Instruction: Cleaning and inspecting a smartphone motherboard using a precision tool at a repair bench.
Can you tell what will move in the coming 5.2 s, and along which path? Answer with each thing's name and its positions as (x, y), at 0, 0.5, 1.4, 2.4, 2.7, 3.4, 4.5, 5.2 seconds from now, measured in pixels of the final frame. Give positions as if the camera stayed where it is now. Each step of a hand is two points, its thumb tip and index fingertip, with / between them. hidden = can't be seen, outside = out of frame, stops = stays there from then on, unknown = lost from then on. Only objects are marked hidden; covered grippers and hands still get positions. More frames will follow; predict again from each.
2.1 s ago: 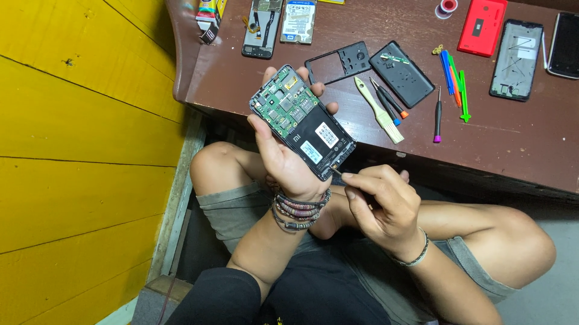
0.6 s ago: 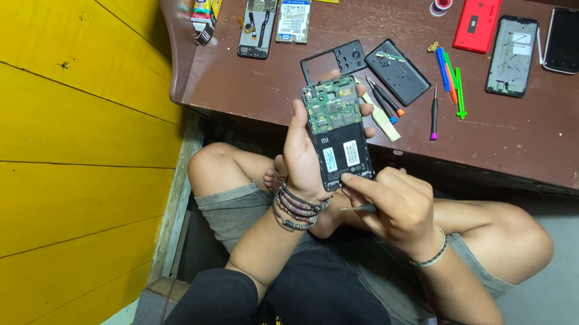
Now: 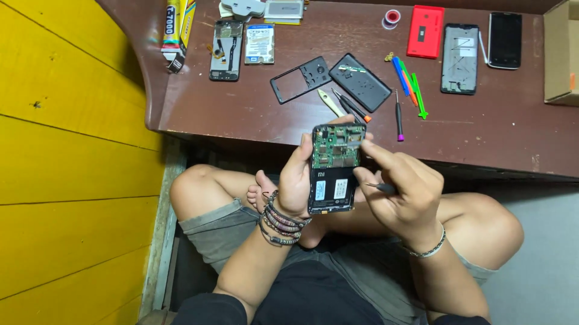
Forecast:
opened black smartphone: (336, 168) (342, 175) (342, 176) (348, 180) (346, 185) (354, 184) (374, 179) (365, 186)
green phone motherboard: (337, 147) (347, 155) (347, 156) (351, 170) (354, 170) (368, 167) (376, 189) (388, 198)
dark precision screwdriver: (383, 187) (381, 191) (384, 180) (386, 196) (401, 188) (412, 166) (427, 180) (442, 185)
left hand: (308, 134)/(348, 116) (315, 137)/(359, 123) (324, 138)/(361, 126) (333, 166)/(369, 147) (334, 153)/(373, 144) (357, 169)/(378, 148) (352, 210)/(374, 158) (363, 218)/(376, 155)
right hand: (359, 168)/(367, 144) (358, 172)/(362, 156) (357, 170)/(361, 150) (362, 178)/(367, 163) (374, 169)/(365, 159) (381, 174)/(382, 163) (385, 187)/(394, 179) (397, 190)/(404, 186)

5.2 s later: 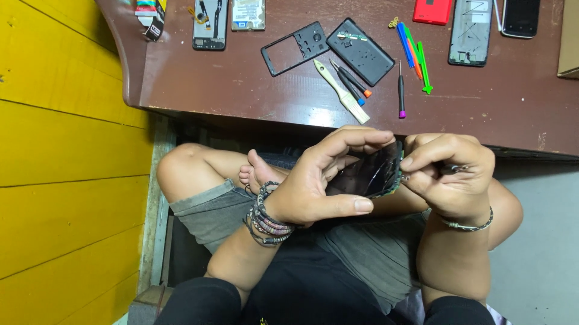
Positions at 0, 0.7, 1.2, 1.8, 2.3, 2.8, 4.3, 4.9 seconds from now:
opened black smartphone: (368, 173) (374, 162) (341, 147) (339, 138) (340, 139) (340, 140) (337, 140) (336, 149)
green phone motherboard: (393, 183) (386, 179) (348, 173) (340, 164) (340, 166) (340, 166) (336, 164) (334, 171)
dark precision screwdriver: (453, 169) (460, 172) (411, 216) (381, 223) (373, 216) (375, 217) (375, 211) (373, 211)
left hand: (366, 209)/(382, 137) (349, 189)/(372, 123) (316, 140)/(348, 100) (305, 114)/(341, 81) (307, 113)/(341, 80) (307, 114)/(341, 81) (306, 117)/(336, 81) (307, 139)/(342, 98)
right hand: (402, 174)/(410, 171) (401, 179)/(413, 169) (374, 200)/(372, 193) (359, 205)/(349, 189) (359, 207)/(346, 187) (363, 208)/(348, 189) (364, 206)/(349, 182) (368, 211)/(348, 189)

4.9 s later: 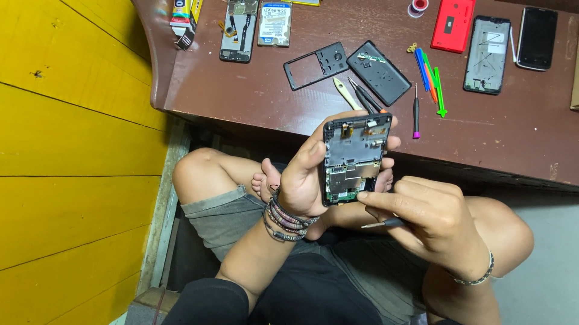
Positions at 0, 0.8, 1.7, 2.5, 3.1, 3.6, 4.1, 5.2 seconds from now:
opened black smartphone: (355, 160) (354, 161) (356, 152) (353, 148) (352, 145) (356, 154) (364, 156) (373, 176)
green phone motherboard: (351, 181) (351, 183) (353, 174) (353, 168) (352, 164) (355, 174) (364, 172) (382, 151)
dark precision screwdriver: (386, 223) (388, 232) (399, 223) (395, 213) (397, 208) (399, 218) (417, 215) (451, 155)
left hand: (328, 148)/(363, 112) (323, 140)/(365, 109) (328, 122)/(383, 108) (325, 121)/(375, 103) (325, 115)/(370, 96) (329, 124)/(380, 109) (340, 126)/(392, 117) (355, 140)/(392, 126)
right hand: (380, 222)/(363, 199) (374, 225)/(361, 206) (380, 209)/(374, 197) (381, 207)/(372, 187) (378, 201)/(376, 180) (376, 204)/(377, 191) (385, 197)/(390, 185) (411, 149)/(419, 139)

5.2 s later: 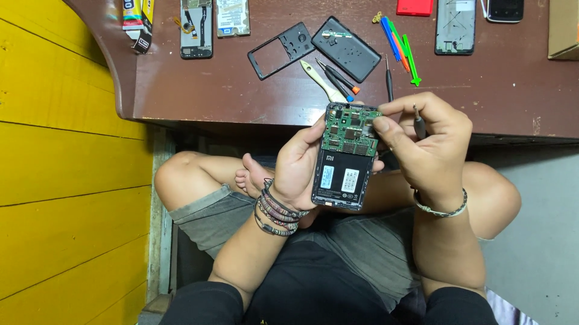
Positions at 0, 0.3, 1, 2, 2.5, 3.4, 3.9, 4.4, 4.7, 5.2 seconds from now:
opened black smartphone: (346, 157) (346, 162) (342, 153) (341, 155) (340, 154) (337, 154) (342, 153) (332, 141) (326, 136) (293, 123)
green phone motherboard: (351, 130) (352, 134) (337, 158) (336, 148) (341, 127) (337, 127) (344, 129) (333, 158) (328, 156) (298, 138)
dark precision screwdriver: (419, 125) (418, 124) (405, 180) (389, 209) (413, 186) (456, 130) (442, 148) (409, 154) (409, 153) (344, 121)
left hand: (323, 123)/(359, 103) (324, 123)/(365, 117) (317, 118)/(360, 97) (314, 124)/(352, 93) (320, 118)/(346, 93) (308, 118)/(346, 94) (311, 115)/(350, 97) (302, 109)/(338, 87) (294, 105)/(328, 82) (293, 123)/(287, 89)
right hand: (379, 124)/(385, 112) (377, 125)/(384, 113) (365, 178)/(365, 165) (351, 202)/(353, 155) (381, 184)/(377, 174) (426, 135)/(423, 139) (402, 155)/(399, 125) (371, 162)/(363, 150) (375, 157)/(369, 144) (320, 132)/(321, 125)

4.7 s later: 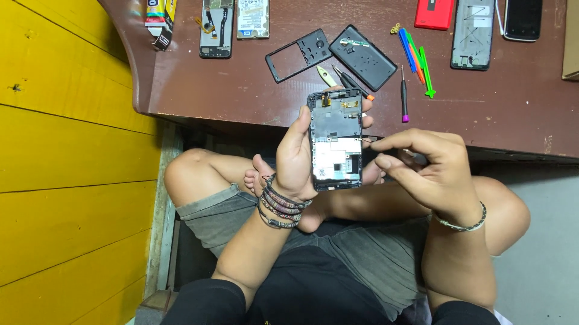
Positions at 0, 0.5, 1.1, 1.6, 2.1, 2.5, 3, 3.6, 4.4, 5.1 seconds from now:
opened black smartphone: (336, 139) (302, 125) (286, 71) (269, 64) (265, 64) (267, 66) (275, 75) (277, 80) (282, 80) (261, 70)
green phone motherboard: (337, 159) (306, 140) (290, 85) (274, 77) (271, 78) (271, 82) hidden hidden hidden (267, 85)
dark precision screwdriver: (418, 159) (352, 126) (324, 80) hidden hidden hidden hidden hidden hidden hidden
left hand: (306, 108)/(340, 86) (302, 125)/(297, 91) (290, 78)/(288, 61) (279, 73)/(272, 54) (276, 74)/(267, 56) (278, 76)/(275, 64) (277, 82)/(273, 64) (275, 84)/(275, 65) (278, 88)/(274, 68) (274, 81)/(261, 65)
right hand: (384, 162)/(379, 148) (328, 135)/(329, 129) (304, 81)/(307, 84) (300, 68)/(298, 56) (290, 71)/(288, 63) (286, 66)/(288, 67) (284, 69)/(284, 72) (292, 79)/(293, 78) (289, 78)/(292, 78) (319, 79)/(317, 78)

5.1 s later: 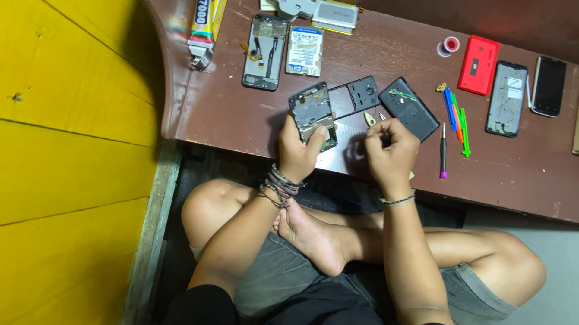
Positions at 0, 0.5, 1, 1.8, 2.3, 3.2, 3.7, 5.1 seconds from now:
opened black smartphone: (313, 116) (335, 130) (332, 127) (323, 121) (317, 116) (321, 128) (321, 128) (332, 123)
green phone motherboard: (318, 134) (332, 146) (330, 144) (323, 135) (322, 129) (319, 145) (317, 147) (326, 152)
dark precision screwdriver: hidden hidden (403, 112) (389, 122) (347, 127) (351, 132) (351, 132) hidden
left hand: (327, 132)/(313, 110) (340, 141)/(325, 110) (336, 139)/(322, 108) (327, 115)/(305, 91) (302, 115)/(303, 93) (296, 116)/(331, 109) (305, 126)/(326, 110) (321, 144)/(333, 117)
right hand: (372, 135)/(371, 134) (421, 134)/(422, 135) (409, 120)/(412, 116) (393, 135)/(395, 118) (344, 138)/(342, 127) (329, 149)/(325, 151) (331, 157)/(327, 149) (333, 128)/(338, 131)

